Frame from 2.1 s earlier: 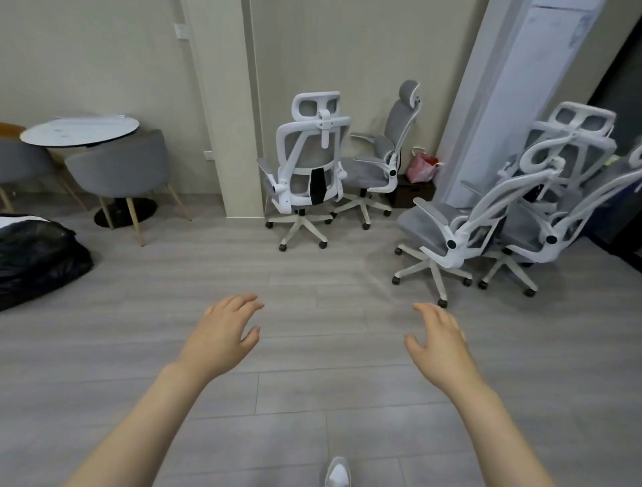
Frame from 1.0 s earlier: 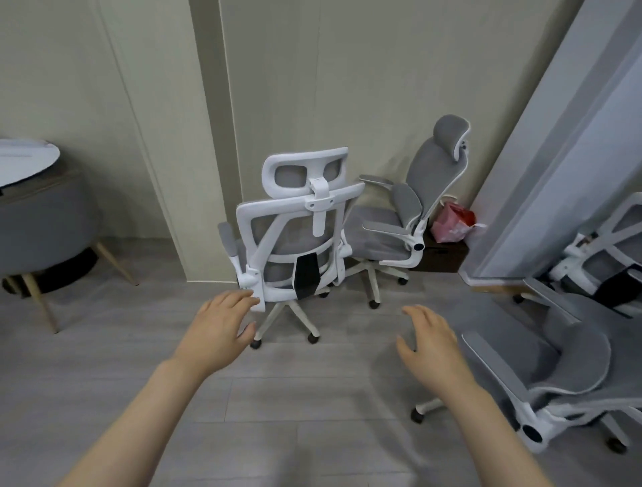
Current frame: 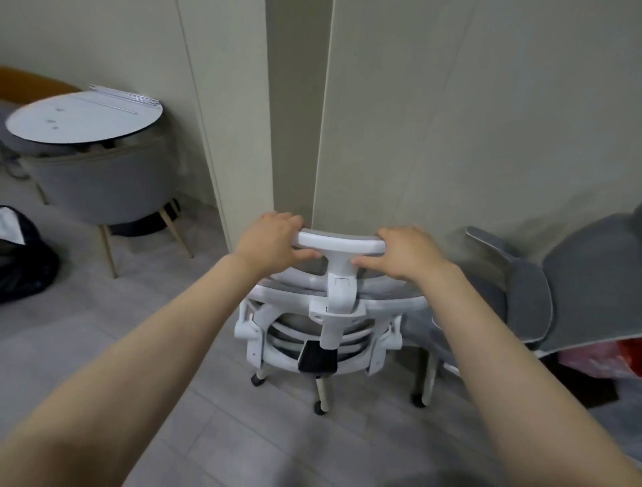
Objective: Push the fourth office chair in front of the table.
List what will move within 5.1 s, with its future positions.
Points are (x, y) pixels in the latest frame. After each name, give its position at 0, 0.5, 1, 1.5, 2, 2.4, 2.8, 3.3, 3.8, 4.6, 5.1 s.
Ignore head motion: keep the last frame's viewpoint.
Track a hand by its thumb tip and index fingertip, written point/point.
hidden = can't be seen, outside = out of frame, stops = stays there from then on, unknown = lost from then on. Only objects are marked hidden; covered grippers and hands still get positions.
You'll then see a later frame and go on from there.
white office chair with grey mesh: (326, 321) (289, 353) (167, 412) outside outside hidden hidden hidden hidden hidden hidden
left hand: (318, 254)/(294, 238) (249, 292)/(218, 276) outside unknown
right hand: (353, 258)/(382, 251) (285, 299)/(307, 279) (20, 434)/(91, 371) unknown

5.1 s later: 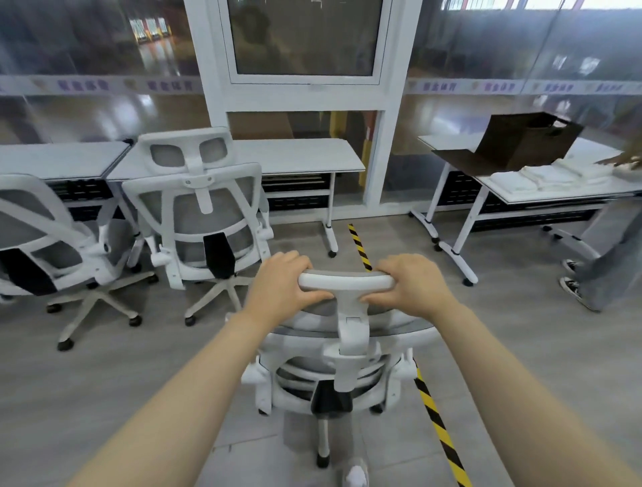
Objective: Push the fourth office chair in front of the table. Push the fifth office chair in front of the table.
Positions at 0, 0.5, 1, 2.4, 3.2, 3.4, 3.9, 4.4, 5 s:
white office chair with grey mesh: (339, 362) (353, 234) (339, 185) (333, 142) hidden hidden hidden hidden hidden
left hand: (333, 294)/(306, 280) (344, 189)/(329, 184) (332, 149)/(318, 147) (289, 142)/(282, 136) (87, 329)/(48, 334) outside unknown
right hand: (360, 297)/(388, 285) (363, 188)/(375, 186) (345, 149)/(356, 147) (301, 129)/(295, 121) (117, 236)/(94, 227) (24, 302)/outside outside unknown

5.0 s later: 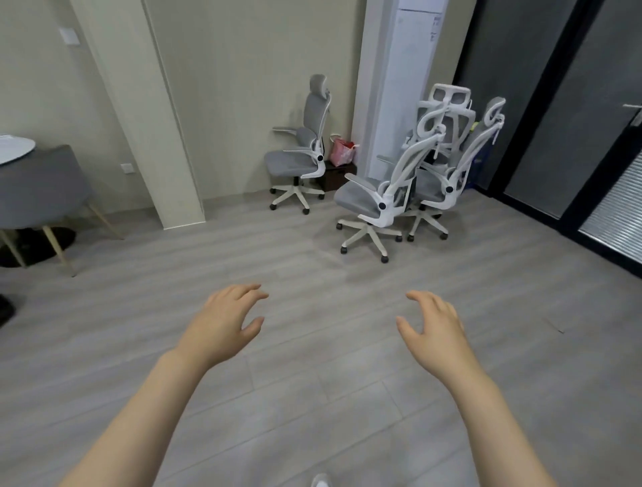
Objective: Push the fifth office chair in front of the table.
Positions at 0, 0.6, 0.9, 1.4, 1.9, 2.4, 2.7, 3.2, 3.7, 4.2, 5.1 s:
white office chair with grey mesh: (386, 191) (386, 191) (386, 191) (386, 191) (403, 189) (405, 196) (406, 199) (405, 209) (409, 230) (416, 263) (362, 326)
left hand: (261, 319)/(264, 297) (293, 197)/(291, 192) (322, 158)/(323, 158) (378, 137)/(378, 138) (424, 120)/(425, 112) (428, 123)/(435, 109) (427, 124)/(435, 111) (420, 127)/(430, 120) (415, 140)/(428, 134) (407, 160)/(419, 154) (430, 186)/(426, 191)
right hand: (400, 319)/(409, 296) (372, 204)/(377, 195) (382, 169)/(387, 164) (419, 150)/(425, 147) (441, 113)/(444, 111) (440, 110)/(441, 106) (441, 111)/(442, 106) (450, 122)/(454, 116) (459, 143)/(470, 139) (448, 173)/(469, 173) (366, 179)/(355, 187)

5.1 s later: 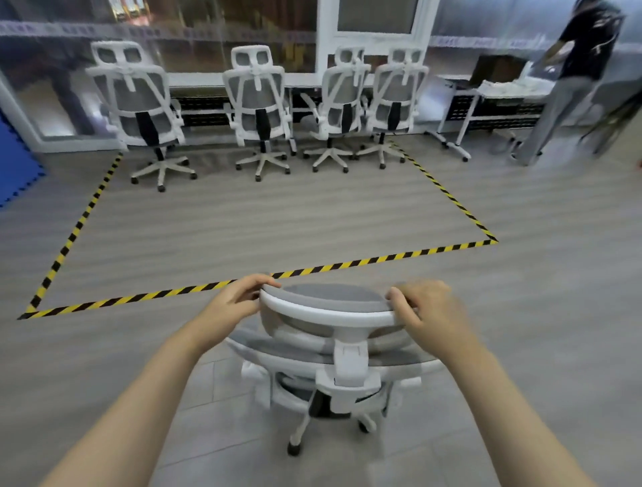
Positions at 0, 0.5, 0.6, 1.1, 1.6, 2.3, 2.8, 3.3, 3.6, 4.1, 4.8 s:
white office chair with grey mesh: (336, 367) (368, 301) (371, 286) (398, 209) (398, 165) (400, 120) (412, 95) (416, 85) (421, 80) (435, 76) (443, 70)
left hand: (261, 304)/(281, 287) (359, 214)/(361, 229) (375, 202)/(372, 217) (368, 153)/(370, 172) (388, 117)/(389, 132) (390, 88)/(387, 98) (396, 74)/(394, 84) (406, 68)/(404, 75) (413, 63)/(412, 68) (428, 63)/(428, 65) (419, 72)/(415, 67)
right hand: (397, 287)/(410, 312) (440, 244)/(429, 257) (438, 234)/(428, 246) (414, 178)/(409, 184) (429, 137)/(425, 144) (422, 99)/(421, 105) (425, 81)/(426, 85) (431, 73)/(431, 76) (436, 68)/(434, 71) (449, 66)/(447, 68) (428, 62)/(425, 62)

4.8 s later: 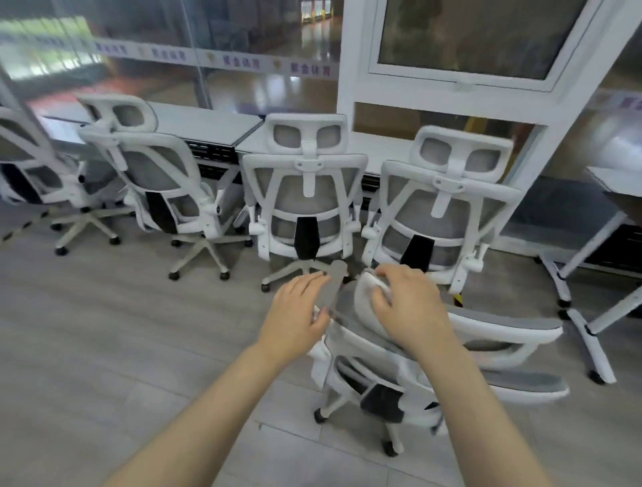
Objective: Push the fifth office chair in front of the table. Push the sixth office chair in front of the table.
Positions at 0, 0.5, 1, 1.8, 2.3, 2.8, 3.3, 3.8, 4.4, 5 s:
white office chair with grey mesh: (411, 372) (385, 343) stops
left hand: (327, 306)/(329, 276) outside unknown
right hand: (378, 284)/(376, 273) (117, 387)/(123, 355) outside unknown

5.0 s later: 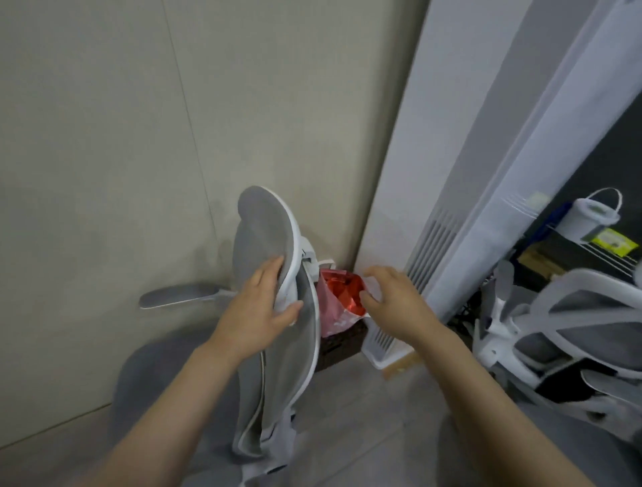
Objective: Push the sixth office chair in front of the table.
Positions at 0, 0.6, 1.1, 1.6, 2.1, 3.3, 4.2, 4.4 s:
white office chair with grey mesh: (251, 346) (250, 370) (220, 419) outside outside hidden hidden hidden
left hand: (300, 300)/(281, 253) (288, 286)/(279, 245) (234, 404)/(225, 361) unknown
right hand: (362, 291)/(361, 272) (248, 196)/(240, 187) (201, 251)/(206, 260) outside unknown

